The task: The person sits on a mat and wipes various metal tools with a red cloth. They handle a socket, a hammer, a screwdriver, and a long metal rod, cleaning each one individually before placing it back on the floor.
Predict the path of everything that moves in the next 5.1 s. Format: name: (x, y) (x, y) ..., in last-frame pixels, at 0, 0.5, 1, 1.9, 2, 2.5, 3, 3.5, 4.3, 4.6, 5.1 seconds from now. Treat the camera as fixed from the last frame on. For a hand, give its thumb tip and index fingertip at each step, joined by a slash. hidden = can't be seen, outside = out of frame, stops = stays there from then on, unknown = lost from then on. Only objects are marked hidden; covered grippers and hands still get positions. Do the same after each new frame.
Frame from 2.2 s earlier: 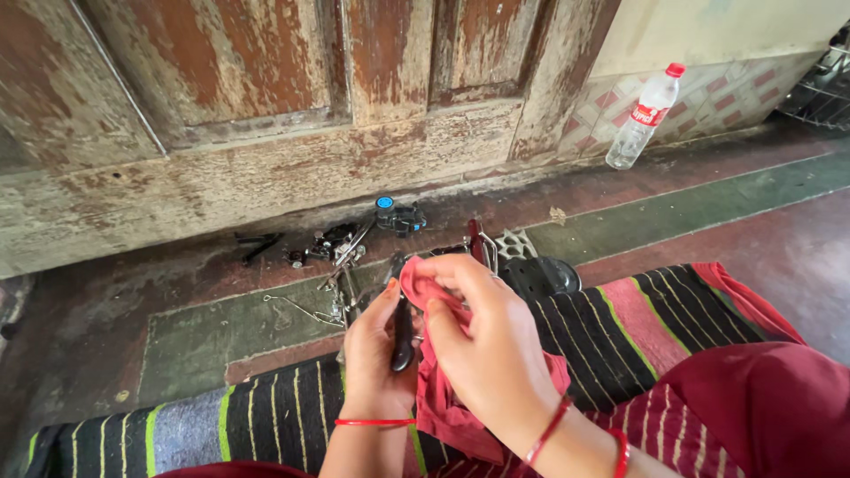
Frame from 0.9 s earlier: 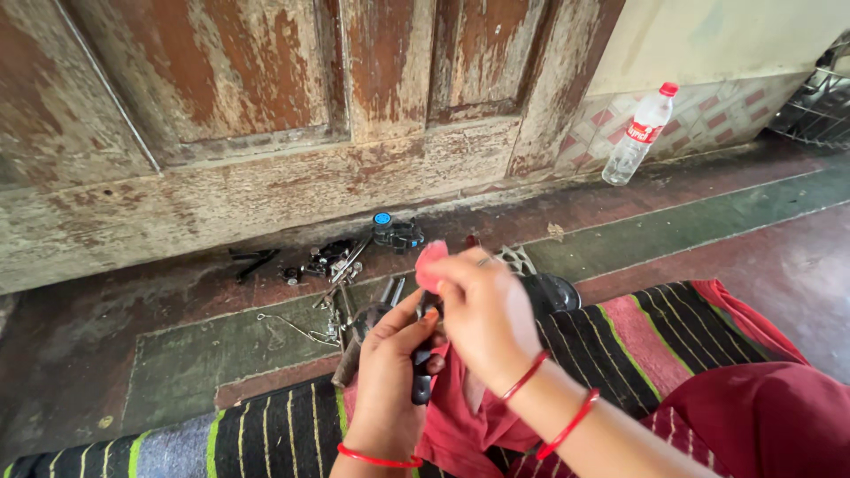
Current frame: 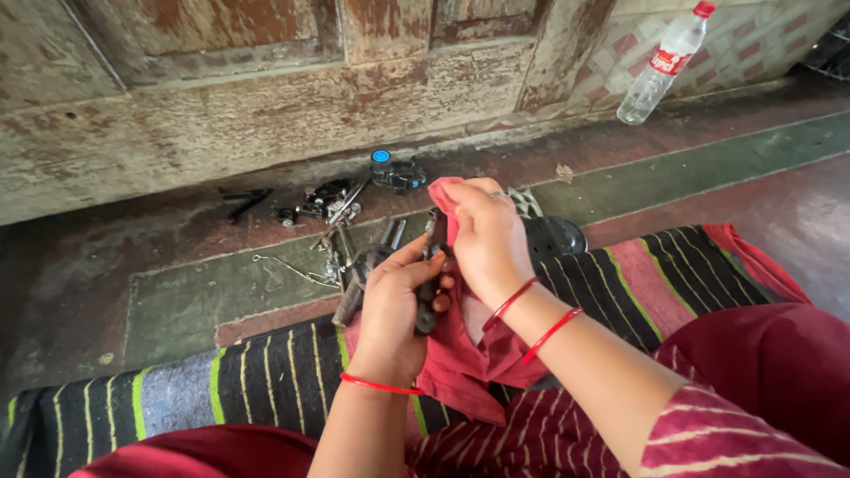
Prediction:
red cloth: (465, 339) (469, 341) (467, 342) (498, 351) (517, 332) (517, 330) (491, 334) (507, 326) (518, 331) (527, 335) (513, 312)
short black metal lever: (430, 272) (436, 272) (436, 276) (409, 272) (407, 231) (412, 245) (432, 235) (448, 215) (442, 214) (426, 226) (426, 226)
left hand: (437, 257)/(444, 232) (439, 254)/(453, 229) (436, 251)/(443, 225) (389, 243)/(417, 230) (363, 235)/(419, 241) (351, 243)/(410, 258) (430, 244)/(426, 238) (451, 233)/(435, 223) (487, 235)/(472, 239) (505, 264)/(490, 256) (450, 251)/(463, 249)
right hand: (463, 207)/(445, 186) (476, 206)/(457, 176) (463, 229)/(454, 198) (426, 266)/(406, 236) (418, 305)/(399, 285) (433, 330)/(408, 302) (514, 294)/(493, 287) (522, 291)/(500, 283) (523, 290)/(510, 283) (524, 299)/(507, 285) (553, 253)/(533, 237)

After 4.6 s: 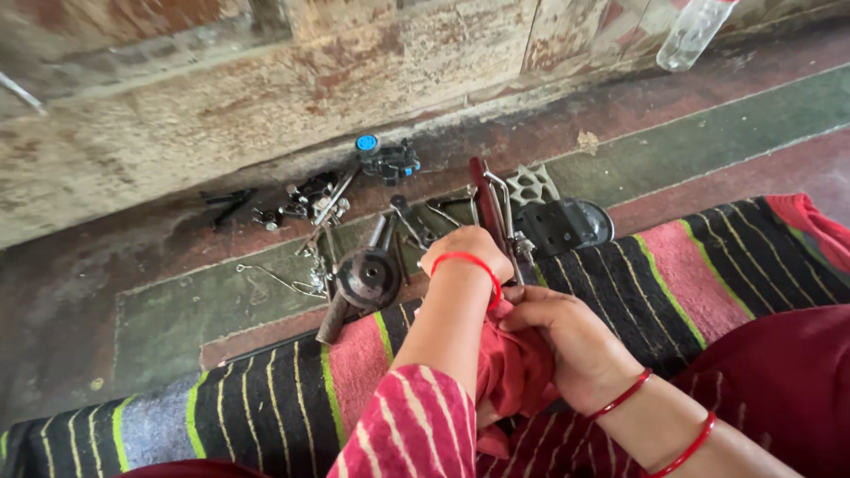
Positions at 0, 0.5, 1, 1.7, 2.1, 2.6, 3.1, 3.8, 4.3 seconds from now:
red cloth: (511, 365) (483, 351) (449, 362) (437, 365) (425, 365) (487, 398) (433, 434) (435, 391) (449, 383)
thin silver metal rod: hidden (446, 200) (414, 246) (395, 267) (378, 255) (300, 225) (271, 262) (373, 280) (345, 252)
left hand: (496, 267)/(481, 255) (423, 260)/(440, 254) (396, 263)/(417, 298) (370, 272)/(399, 297) (355, 273)/(386, 309) (262, 280)/(312, 260) (248, 256)/(267, 245) (406, 270)/(390, 286) (379, 258)/(328, 256)
right hand: (508, 320)/(490, 302) (532, 278)/(509, 254) (427, 209)/(433, 189) (401, 221)/(397, 217) (380, 209)/(374, 211) (305, 341)/(300, 325) (390, 396)/(381, 375) (424, 255)/(413, 241) (456, 262)/(445, 243)

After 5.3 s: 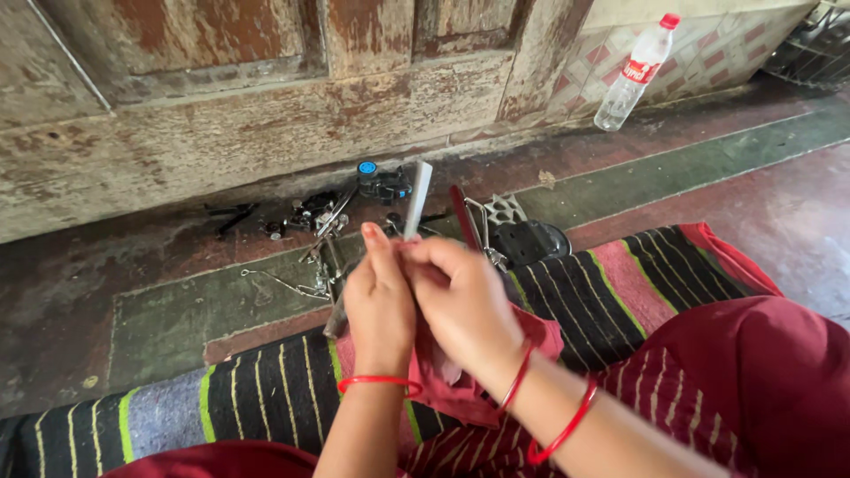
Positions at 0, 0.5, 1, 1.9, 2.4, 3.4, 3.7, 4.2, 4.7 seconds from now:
red cloth: (458, 372) (463, 368) (467, 339) (472, 323) (464, 346) (462, 332) (483, 317) (473, 328) (523, 334)
thin silver metal rod: (412, 226) (443, 233) (456, 238) (451, 242) (459, 240) (461, 235) (457, 244) (466, 235) (401, 237)
left hand: (371, 229)/(416, 244) (423, 240)/(426, 237) (449, 264)/(444, 249) (436, 251)/(434, 276) (436, 250)/(451, 278) (448, 256)/(451, 253) (437, 247)/(452, 248) (455, 261)/(457, 257) (386, 246)/(395, 247)
right hand: (412, 268)/(405, 254) (432, 254)/(428, 246) (456, 231)/(455, 224) (467, 208)/(467, 198) (453, 234)/(452, 218) (465, 221)/(466, 202) (483, 177)/(486, 161) (486, 214)/(486, 214) (412, 317)/(401, 295)

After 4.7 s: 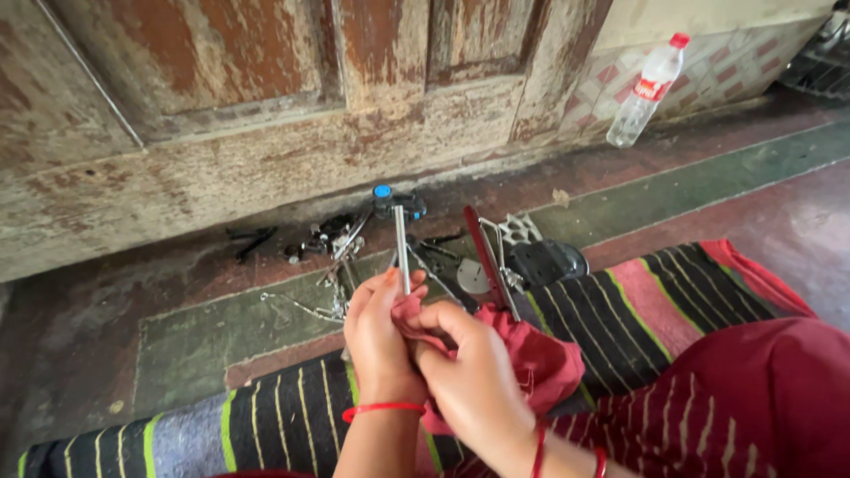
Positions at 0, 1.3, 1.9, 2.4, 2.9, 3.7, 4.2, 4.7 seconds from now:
red cloth: (529, 361) (466, 382) (459, 360) (477, 323) (461, 369) (499, 383) (532, 361) (483, 355)
long maroon metal bar: (485, 258) (485, 258) (446, 267) (418, 256) (434, 268) (419, 281) (410, 263) (436, 267)
left hand: (389, 274)/(398, 274) (418, 325)/(416, 298) (427, 283)/(441, 293) (396, 279)/(419, 274) (396, 272)/(437, 288) (368, 271)/(411, 287) (362, 267)/(416, 284) (392, 271)/(428, 283)
right hand: (416, 346)/(404, 324) (483, 300)/(490, 284) (463, 304)/(471, 277) (499, 239)/(508, 213) (451, 285)/(427, 270) (439, 313)/(414, 303) (427, 319)/(414, 322) (452, 224)/(429, 213)

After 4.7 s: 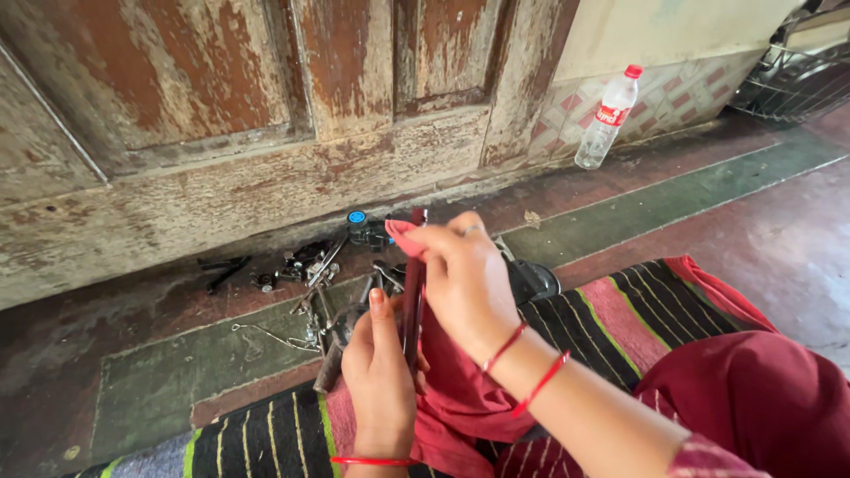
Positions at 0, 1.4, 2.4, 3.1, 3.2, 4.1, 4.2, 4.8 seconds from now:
red cloth: (465, 378) (457, 385) (457, 380) (457, 376) (462, 378) (469, 368) (475, 369) (488, 366)
long maroon metal bar: (414, 292) (422, 305) (421, 317) (425, 338) (432, 340) (437, 292) (442, 279) (469, 289)
left hand: (374, 296)/(410, 307) (412, 306)/(422, 305) (418, 309)/(421, 289) (414, 305)/(421, 281) (433, 303)/(434, 274) (414, 296)/(439, 314) (419, 293)/(451, 326) (436, 309)/(468, 360)
right hand: (432, 248)/(409, 238) (438, 251)/(419, 234) (445, 264)/(419, 250) (427, 254)/(428, 228) (429, 248)/(430, 224) (442, 253)/(452, 238) (442, 236)/(463, 215) (496, 203)/(464, 209)

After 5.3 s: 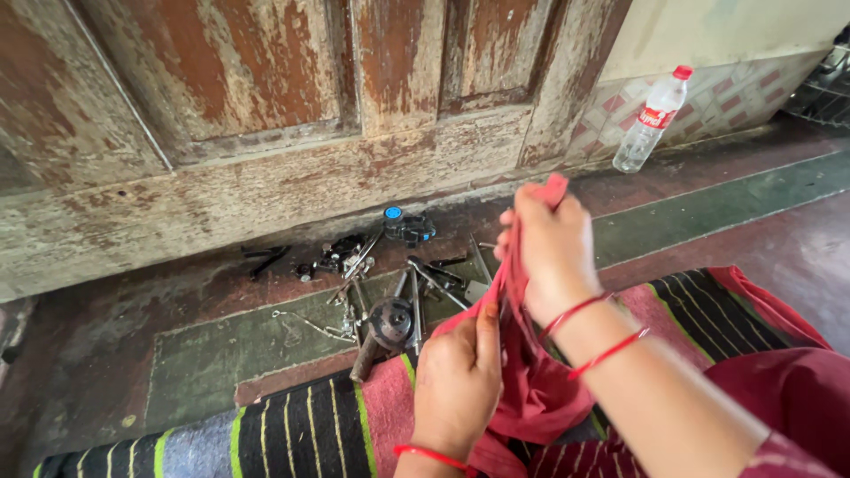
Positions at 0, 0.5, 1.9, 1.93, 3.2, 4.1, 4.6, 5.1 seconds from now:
red cloth: (529, 365) (506, 405) (495, 396) (495, 396) (484, 402) (497, 371) (500, 373) (491, 380)
long maroon metal bar: (511, 299) (471, 265) (457, 251) (464, 252) (330, 293) (455, 297) (463, 288) hidden
left hand: (492, 308)/(493, 348) (452, 303)/(481, 344) (433, 301)/(447, 307) (438, 298)/(444, 305) (316, 291)/(342, 273) (437, 296)/(462, 337) (456, 301)/(466, 322) (443, 295)/(456, 304)
right hand: (518, 187)/(521, 202) (463, 269)/(453, 275) (460, 300)/(449, 282) (466, 299)/(455, 285) (462, 325)/(476, 320) (478, 253)/(463, 243) (479, 255)/(485, 248) (459, 287)/(477, 280)

